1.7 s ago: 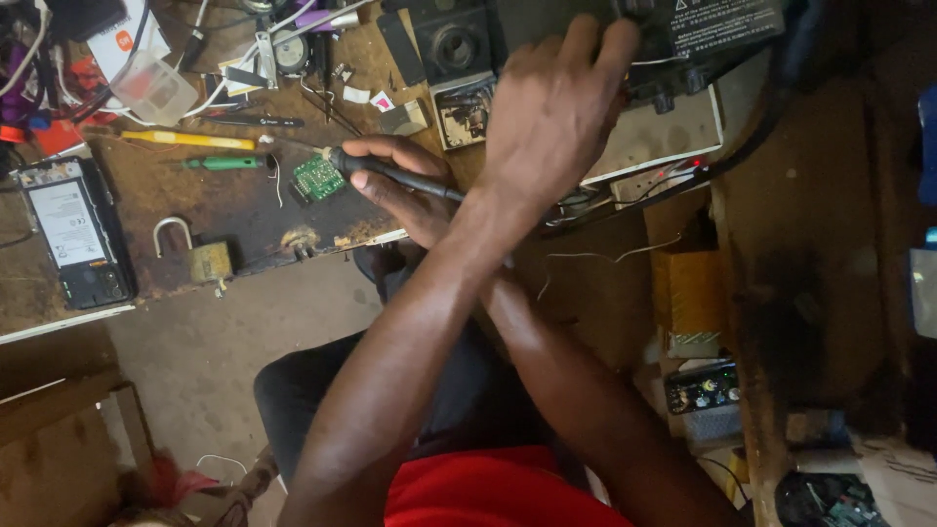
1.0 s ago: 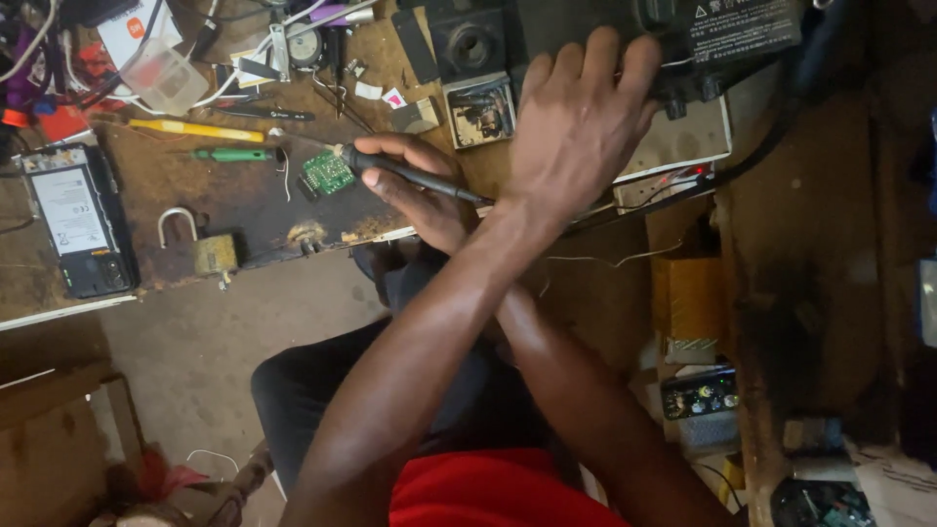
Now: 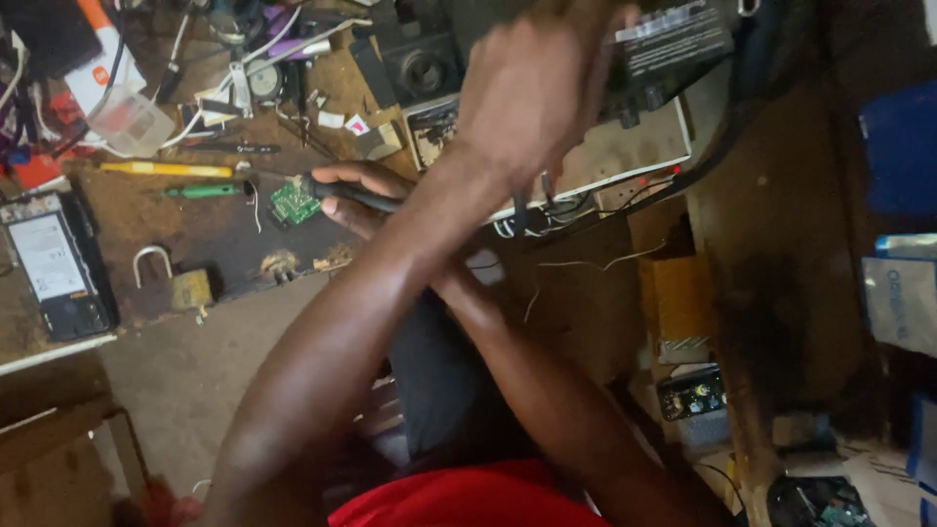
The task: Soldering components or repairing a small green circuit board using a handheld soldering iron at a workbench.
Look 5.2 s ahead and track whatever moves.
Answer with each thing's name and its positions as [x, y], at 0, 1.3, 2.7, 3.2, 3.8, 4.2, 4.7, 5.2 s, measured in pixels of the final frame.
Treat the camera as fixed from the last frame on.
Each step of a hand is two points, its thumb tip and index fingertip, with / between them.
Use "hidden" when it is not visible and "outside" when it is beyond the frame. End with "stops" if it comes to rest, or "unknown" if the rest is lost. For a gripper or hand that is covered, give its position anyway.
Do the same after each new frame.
left hand: [609, 24]/[611, 4] [605, 68]/[613, 58] [651, 137]/[634, 141] [647, 28]/outside [648, 41]/[676, 23] [708, 36]/[724, 18] [665, 99]/[662, 113] [664, 101]/[676, 97]
right hand: [328, 202]/[315, 172] [337, 228]/[343, 209] [329, 197]/[312, 168] [335, 226]/[342, 193] [344, 230]/[349, 230] [351, 229]/[355, 224] [332, 193]/[315, 167] [329, 194]/[314, 166]

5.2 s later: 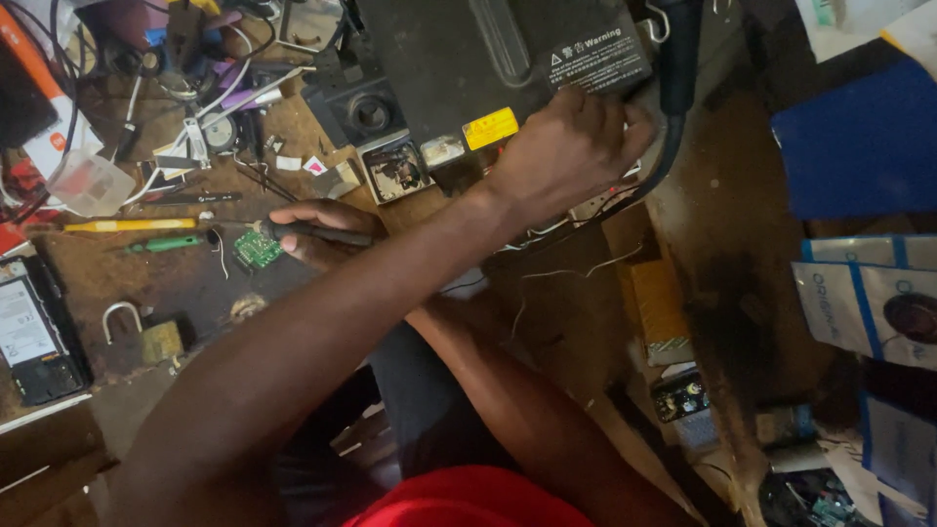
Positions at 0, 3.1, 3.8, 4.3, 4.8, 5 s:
left hand: [608, 122]/[618, 119] [555, 19]/outside [536, 110]/[565, 76] [580, 117]/[609, 109] [603, 116]/[610, 127] [591, 130]/[594, 136]
right hand: [289, 240]/[275, 213] [337, 268]/[346, 272] [293, 236]/[275, 211] stops

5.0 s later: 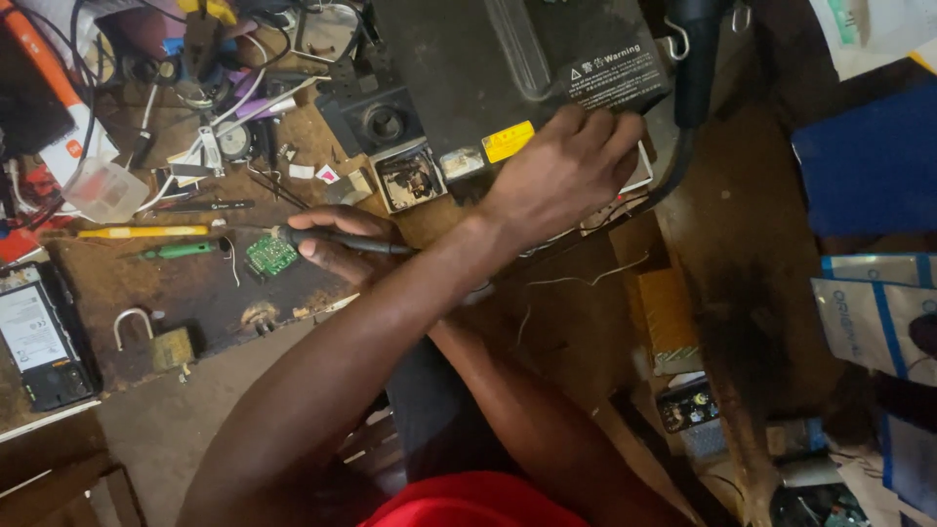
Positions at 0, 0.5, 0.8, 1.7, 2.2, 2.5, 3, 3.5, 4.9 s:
black soldering iron: [322, 237] [322, 237] [320, 239] [333, 236] [334, 242] [338, 230] [359, 227] [358, 232] [348, 240]
short piece of solder wire: [233, 263] [233, 263] [233, 263] [233, 263] [233, 263] [233, 263] [233, 263] [226, 251] [222, 247]
left hand: [604, 145]/[607, 151] [618, 140]/[619, 146] [619, 142]/[614, 146] [392, 297]/[382, 315] [336, 390]/[342, 369] [284, 413]/[322, 384] [235, 379]/[258, 351] [201, 275]/[201, 268] [209, 267]/[212, 254]
right hand: [307, 245]/[289, 220] [303, 247]/[290, 222] [301, 246]/[289, 220] [326, 265]/[295, 232] [310, 248]/[303, 227] [322, 238]/[322, 214] [339, 220]/[340, 211] [337, 231]/[341, 223] [330, 247]/[330, 233]

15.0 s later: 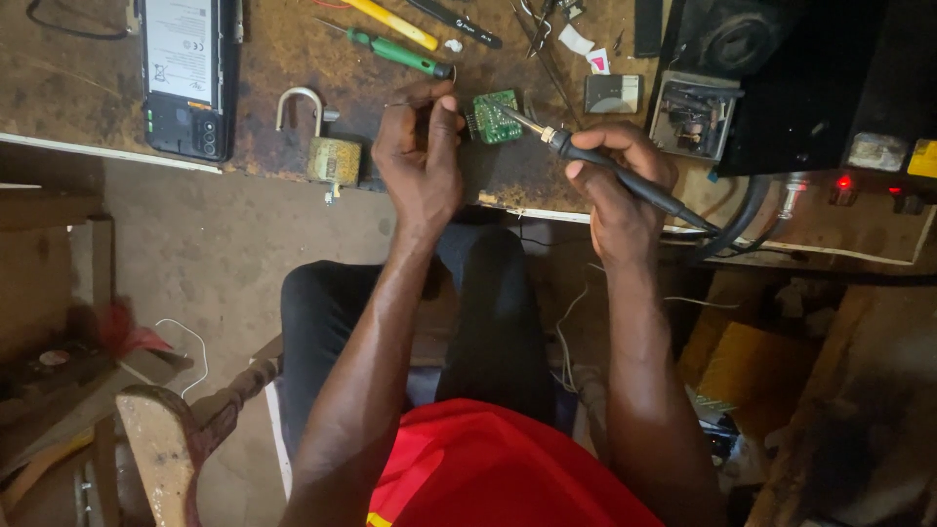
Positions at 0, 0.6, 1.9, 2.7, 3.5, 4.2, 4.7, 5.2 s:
left hand: [444, 106]/[446, 93] [445, 103]/[449, 101] [447, 103]/[448, 93] [459, 102]/[458, 109] [452, 104]/[451, 99] [450, 103]/[453, 93] [450, 104]/[456, 97] [453, 103]/[456, 103]
right hand: [575, 166]/[580, 143] [577, 167]/[579, 144] [579, 163]/[583, 141] [582, 163]/[586, 141] [586, 147]/[591, 131] stops

